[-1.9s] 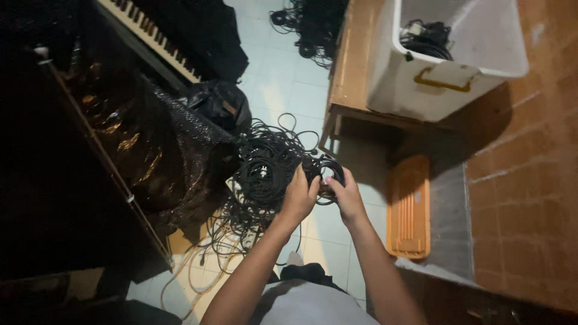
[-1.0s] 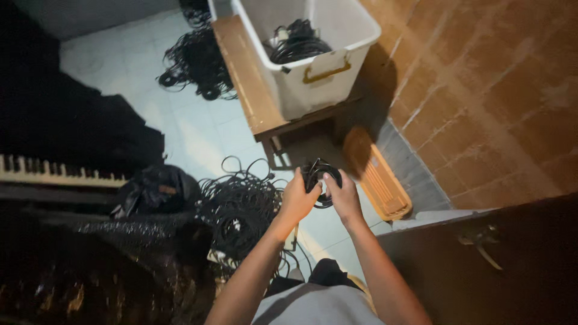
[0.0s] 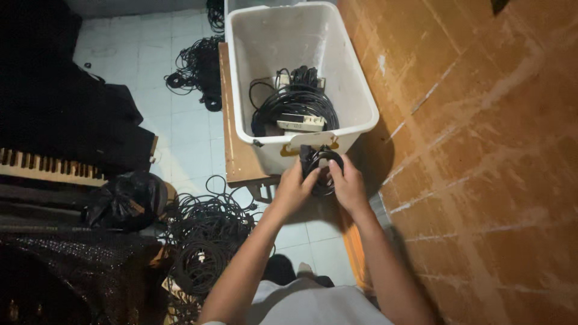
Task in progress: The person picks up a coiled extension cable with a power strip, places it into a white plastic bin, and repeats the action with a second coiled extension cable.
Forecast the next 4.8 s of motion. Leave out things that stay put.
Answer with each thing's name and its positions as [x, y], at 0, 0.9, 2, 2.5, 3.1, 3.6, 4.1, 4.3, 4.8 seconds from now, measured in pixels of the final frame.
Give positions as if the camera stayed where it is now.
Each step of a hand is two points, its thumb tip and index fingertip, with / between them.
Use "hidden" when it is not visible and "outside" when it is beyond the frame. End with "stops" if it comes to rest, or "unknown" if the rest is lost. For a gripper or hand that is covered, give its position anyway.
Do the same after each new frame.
small coiled black extension cable: [322, 170] [307, 114] [301, 118] [300, 115] [285, 110] [285, 110] hidden hidden hidden
left hand: [317, 171]/[311, 159] [301, 113]/[296, 105] [306, 114]/[283, 111] [302, 111]/[288, 104] [281, 99]/[276, 91] [214, 135]/[202, 121] [118, 306]/[108, 300] outside outside
right hand: [332, 161]/[330, 160] [313, 113]/[314, 105] [298, 117]/[313, 111] [300, 118]/[308, 103] [285, 95]/[283, 91] [211, 124]/[207, 122] [115, 299]/[107, 302] outside outside

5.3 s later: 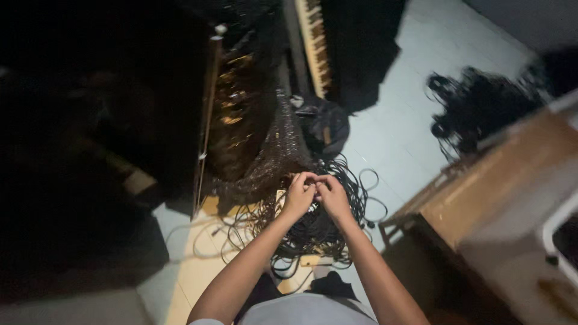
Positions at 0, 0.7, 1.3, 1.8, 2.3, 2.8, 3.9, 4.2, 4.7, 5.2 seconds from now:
white four-socket power strip with black cable: [312, 260] [312, 260] [312, 260] [312, 260] [321, 267] [329, 267] [327, 266] [327, 267] [323, 269] [316, 268]
left hand: [313, 185]/[315, 178] [323, 226]/[328, 221] [295, 241]/[300, 237] [305, 245]/[311, 237] [329, 257]/[334, 251] [327, 269]/[331, 257] [320, 269]/[323, 258] [325, 266]/[326, 256] [324, 276]/[336, 266] [322, 262]/[324, 258]
right hand: [319, 183]/[315, 180] [329, 232]/[328, 227] [315, 256]/[316, 250] [308, 250]/[315, 243] [320, 251]/[331, 243] [314, 258]/[326, 247] [313, 258]/[317, 257] [318, 258]/[323, 257] [324, 256]/[338, 256] [322, 262]/[316, 257]

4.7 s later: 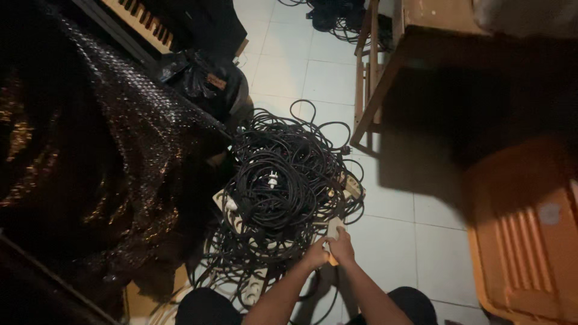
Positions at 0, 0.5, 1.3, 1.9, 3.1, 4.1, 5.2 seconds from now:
left hand: [341, 248]/[343, 223] [326, 230]/[323, 223] [316, 180]/[308, 140] [302, 129]/[291, 113] [336, 76]/[360, 83] [247, 116]/[215, 158] [262, 99]/[254, 74]
right hand: [320, 225]/[335, 209] [327, 228]/[313, 229] [468, 254]/[363, 218] unknown

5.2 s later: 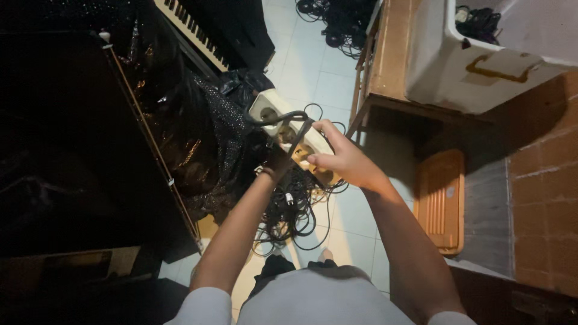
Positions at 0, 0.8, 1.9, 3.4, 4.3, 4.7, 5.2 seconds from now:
white four-socket power strip with black cable: [294, 137] [383, 89] [318, 194] [354, 140] [326, 153] [320, 139] [343, 127]
left hand: [304, 143]/[302, 132] [296, 170]/[293, 164] [308, 134]/[313, 128] [307, 162]/[299, 165] [322, 145]/[324, 145] [337, 177]/[328, 157] [329, 174]/[330, 166]
right hand: [309, 160]/[307, 135] [370, 121]/[394, 100] [351, 211]/[326, 183] [352, 156]/[366, 136] [351, 173]/[340, 150] [340, 171]/[341, 145] [357, 160]/[369, 132]

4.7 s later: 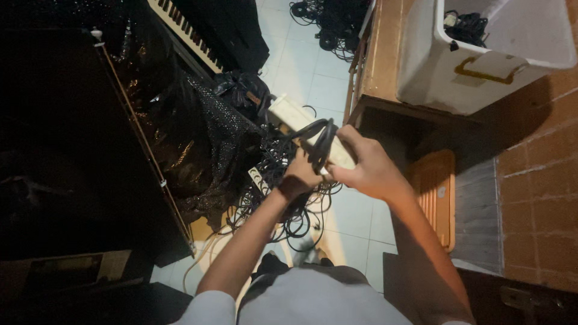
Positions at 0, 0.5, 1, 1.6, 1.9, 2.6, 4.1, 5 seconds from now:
white four-socket power strip with black cable: [312, 137] [336, 126] [340, 120] [344, 128] [372, 123] [387, 116] [382, 127] [354, 146]
left hand: [330, 176]/[321, 156] [322, 173]/[323, 166] [293, 129]/[297, 112] [309, 135]/[316, 110] [344, 126]/[345, 101] [324, 186]/[328, 179] [296, 146]/[287, 148] [354, 160]/[340, 147]
right hand: [332, 167]/[333, 142] [349, 157]/[360, 129] [353, 144]/[361, 117] [358, 137]/[334, 138] [379, 134]/[349, 123] [394, 132]/[352, 116] [394, 135]/[364, 129] [362, 157]/[358, 144]

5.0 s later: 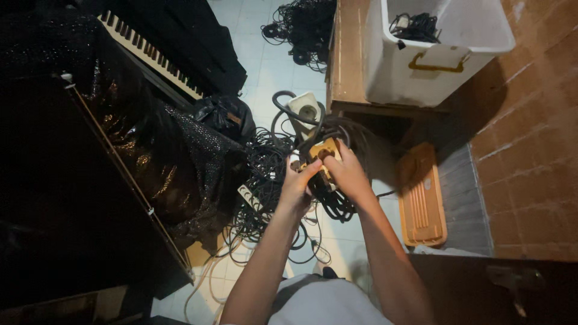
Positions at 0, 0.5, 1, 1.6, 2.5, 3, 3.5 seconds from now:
white four-socket power strip with black cable: [318, 149] [328, 150] [330, 136] [342, 145] [400, 114] [450, 18] outside
left hand: [319, 162]/[307, 151] [336, 170]/[333, 158] [331, 165]/[333, 149] [327, 164]/[348, 159] [383, 116]/[387, 117] [421, 32]/[420, 37] outside
right hand: [326, 158]/[323, 147] [346, 150]/[338, 139] [405, 178]/[397, 182] [442, 181]/[386, 168] [451, 145]/[453, 136] [511, 56]/[513, 53] outside

